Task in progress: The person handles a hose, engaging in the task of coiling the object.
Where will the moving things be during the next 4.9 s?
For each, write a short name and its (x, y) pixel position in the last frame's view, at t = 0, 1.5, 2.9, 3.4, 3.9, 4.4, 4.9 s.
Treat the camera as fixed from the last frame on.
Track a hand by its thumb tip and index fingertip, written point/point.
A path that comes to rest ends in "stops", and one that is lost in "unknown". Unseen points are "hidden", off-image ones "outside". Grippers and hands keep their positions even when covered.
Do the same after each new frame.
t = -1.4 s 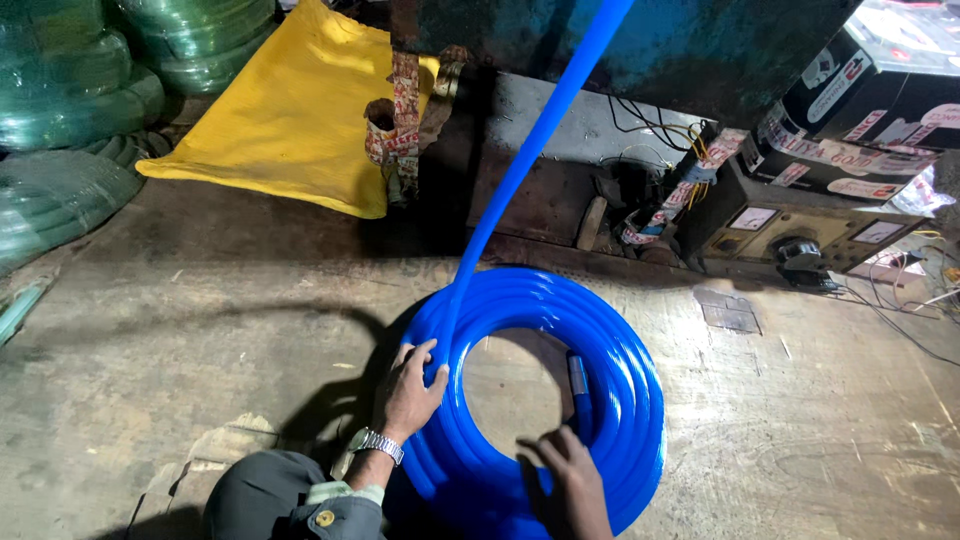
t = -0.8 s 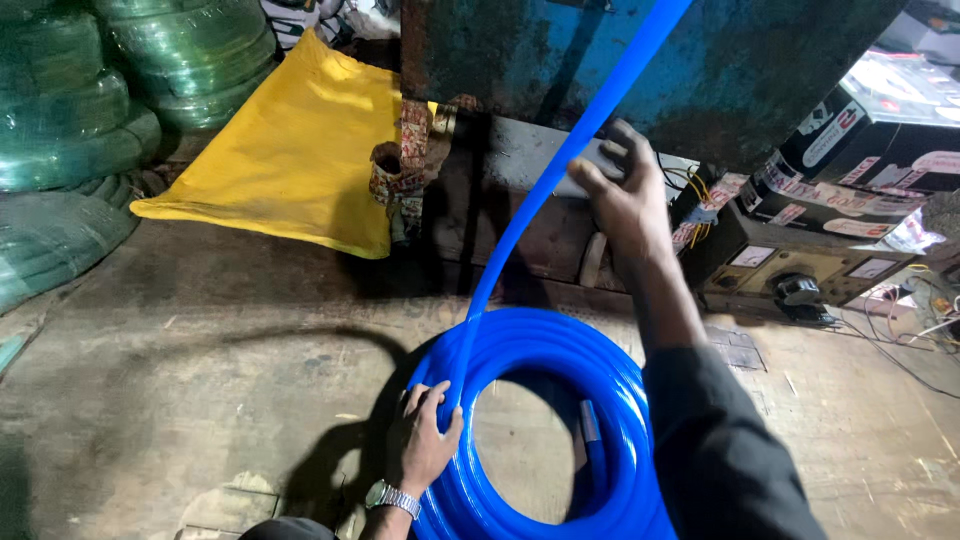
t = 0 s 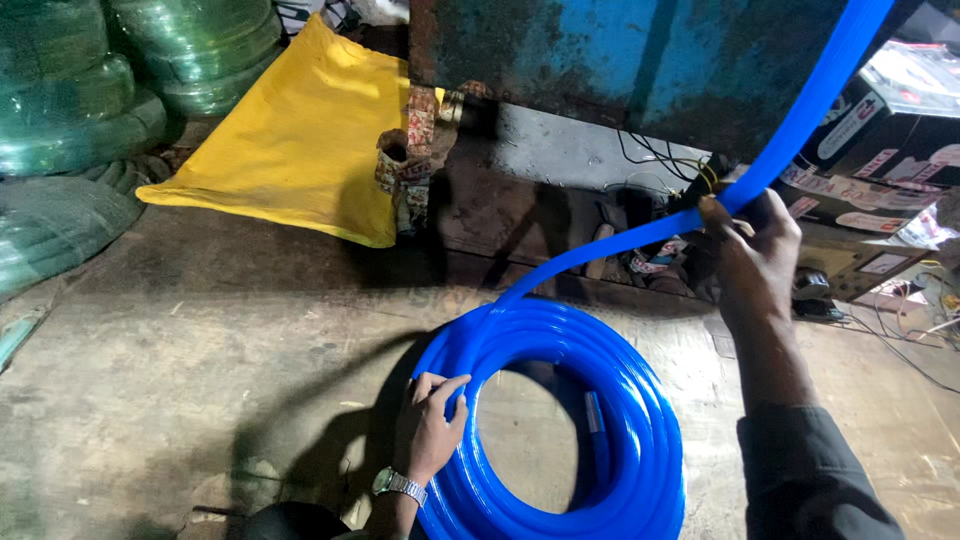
blue hose: (534, 330) (556, 333) (556, 334) (554, 333) (558, 334) stops
left hand: (460, 398)/(468, 377) (463, 400)/(471, 380) (462, 400)/(469, 377) (462, 398)/(471, 375) (459, 396)/(466, 374) (450, 410)/(452, 385) (460, 425)/(455, 390)
right hand: (702, 203)/(717, 198) (732, 326)/(743, 318) (719, 383)/(724, 370) (702, 400)/(708, 384) (686, 416)/(697, 401) (680, 426)/(694, 420) (687, 436)/(696, 424)

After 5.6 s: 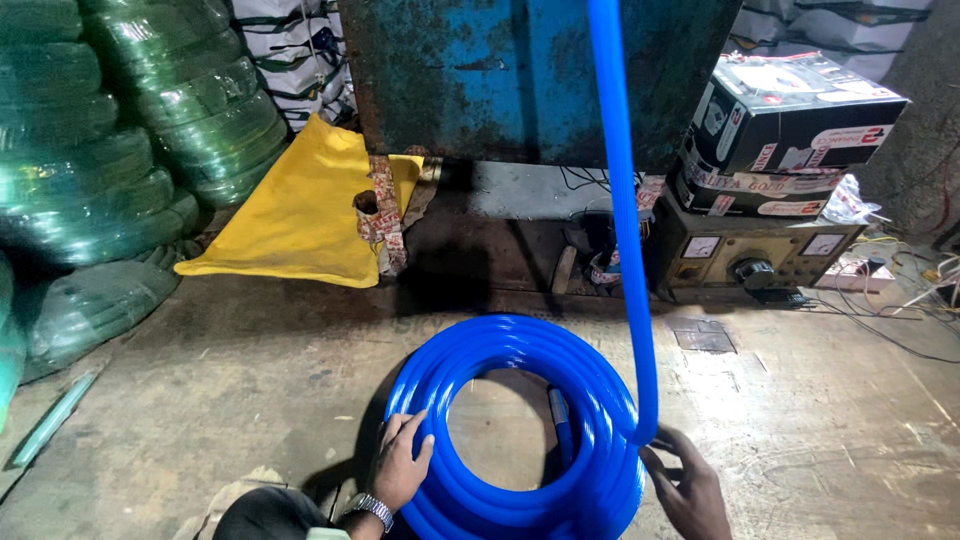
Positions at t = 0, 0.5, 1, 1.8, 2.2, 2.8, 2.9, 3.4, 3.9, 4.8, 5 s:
blue hose: (507, 341) (511, 344) (548, 352) (529, 339) (515, 338) stops
left hand: (430, 438)/(426, 410) (475, 393)/(480, 382) (584, 286)/(573, 265) (521, 375)/(553, 375) (532, 407)/(568, 419) (533, 435)/(532, 458) (527, 441)/(525, 463) (512, 467)/(520, 495) (486, 460)/(501, 471) (471, 478)/(500, 496) (462, 473)/(492, 497)
right hand: (642, 451)/(640, 428) (625, 469)/(623, 443) (612, 478)/(608, 457) (623, 458)/(625, 451) (612, 455)/(631, 451) (612, 456)/(627, 455) (614, 452)/(628, 454) (626, 450)/(637, 441) (608, 463)/(624, 448) (602, 468)/(616, 441) (597, 469)/(616, 440)

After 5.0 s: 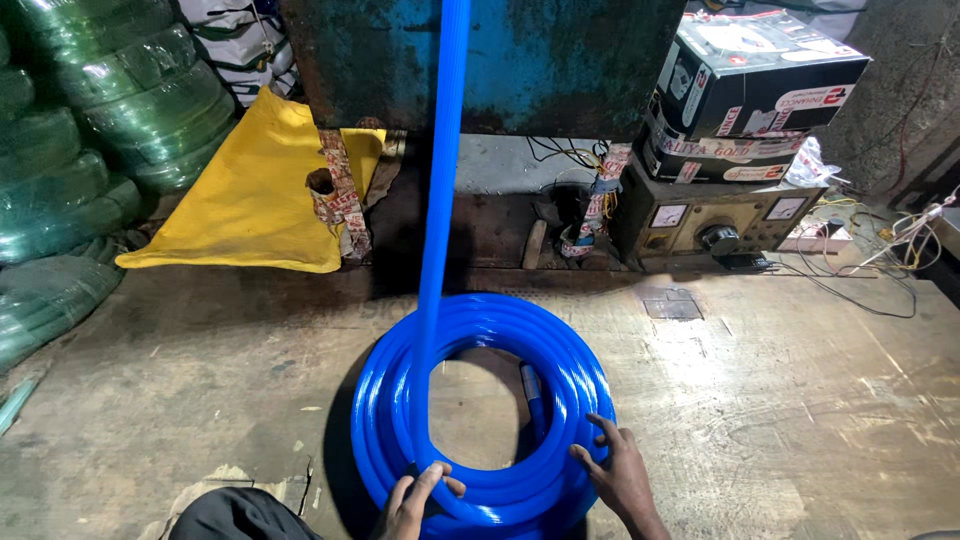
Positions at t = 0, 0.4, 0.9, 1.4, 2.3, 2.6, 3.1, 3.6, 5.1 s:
left hand: (430, 462)/(463, 482) (415, 435)/(412, 415) (388, 427)/(405, 437) (394, 418)/(403, 452) (384, 417)/(389, 405) (385, 409)/(379, 411) (388, 406)/(372, 383) (391, 405)/(373, 380) (392, 388)/(391, 364)
right hand: (569, 444)/(588, 414) (563, 462)/(592, 414) (560, 482)/(592, 416) (564, 464)/(581, 437) (508, 524)/(502, 507) (510, 523)/(508, 499) (479, 525)/(460, 494) (475, 516)/(457, 496) (461, 365)/(457, 357)

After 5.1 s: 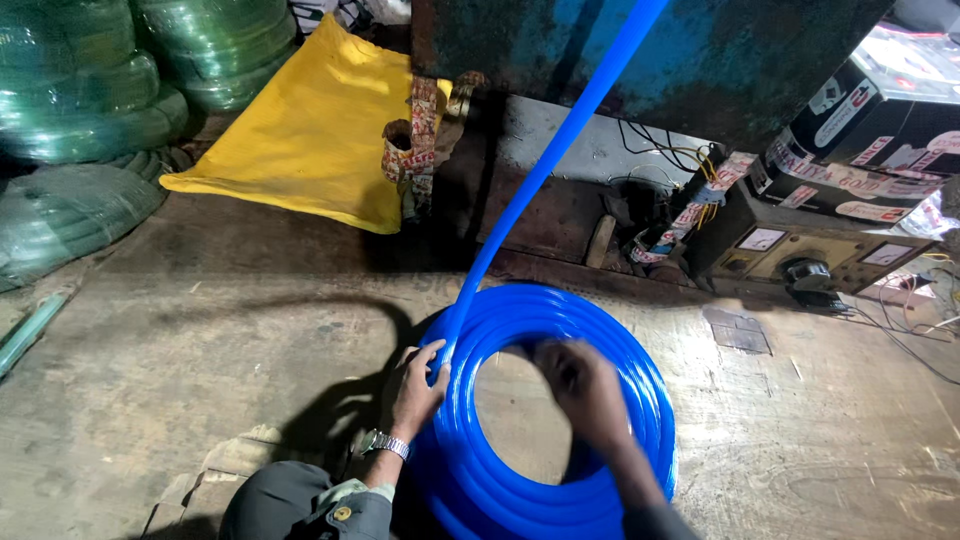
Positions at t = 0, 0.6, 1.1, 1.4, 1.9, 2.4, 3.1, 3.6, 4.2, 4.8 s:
right hand: (544, 364)/(539, 354) (598, 76)/(642, 18) (617, 189)/(627, 182) (676, 220)/(686, 216) (693, 266)/(704, 255) (664, 274)/(673, 263) (664, 297)/(672, 288) (677, 299)/(682, 292) (674, 315)/(680, 310) (672, 336)/(682, 327)

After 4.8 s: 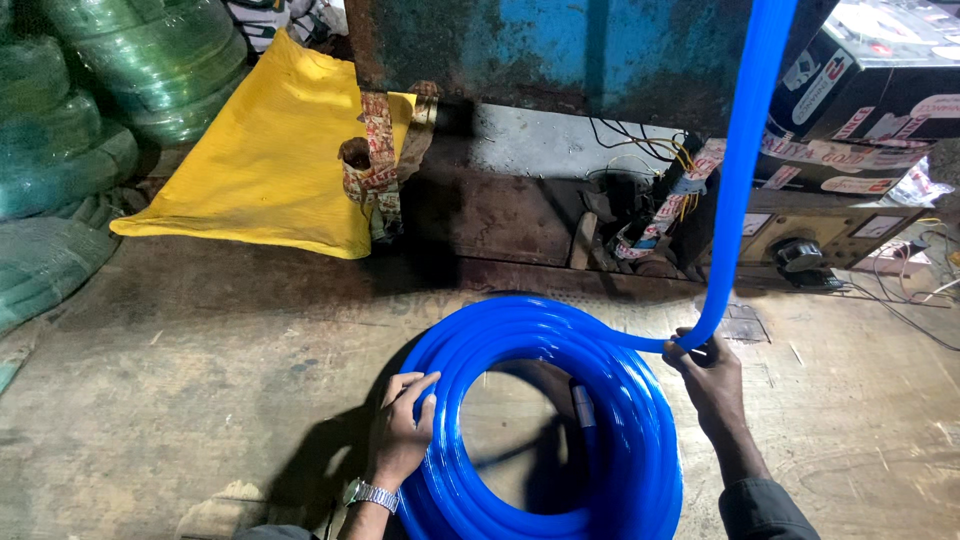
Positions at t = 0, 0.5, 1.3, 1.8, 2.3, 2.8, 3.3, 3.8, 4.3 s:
left hand: (429, 397)/(437, 375) (414, 388)/(426, 369) (424, 404)/(429, 380) (426, 409)/(427, 382) (428, 421)/(424, 390) (431, 438)/(419, 401) (431, 440)/(418, 401) (438, 457)/(418, 409) (444, 468)/(417, 416)
right hand: (665, 344)/(675, 333) (666, 364)/(677, 353) (711, 364)/(725, 344) (722, 428)/(735, 410) (701, 461)/(717, 443) (691, 472)/(708, 455) (685, 483)/(703, 451) (677, 498)/(683, 476) (661, 522)/(669, 477)

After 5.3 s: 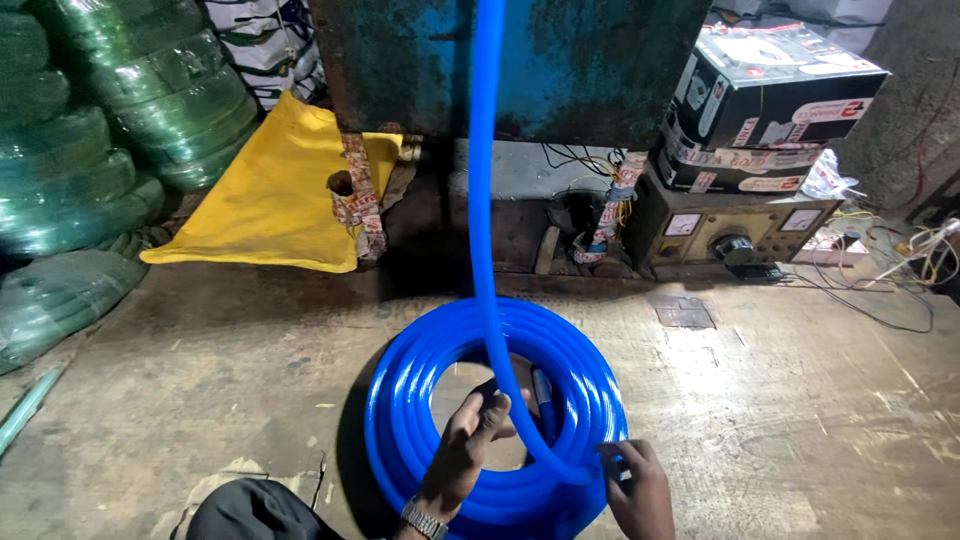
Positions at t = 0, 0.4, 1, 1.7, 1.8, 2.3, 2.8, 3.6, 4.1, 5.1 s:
left hand: (505, 397)/(523, 387) (495, 397)/(507, 388) (462, 436)/(485, 433) (460, 440)/(486, 465) (458, 441)/(481, 453) (436, 445)/(460, 451) (422, 445)/(447, 456) (421, 470)/(416, 433) (369, 398)/(385, 399) (370, 390)/(385, 395)
right hand: (607, 459)/(595, 448) (602, 440)/(623, 435) (605, 447)/(616, 440) (603, 448)/(618, 437) (601, 448)/(620, 435) (595, 456)/(620, 430) (591, 459)/(615, 429) (574, 483)/(612, 446) (554, 538)/(552, 514) (549, 539)/(544, 516)

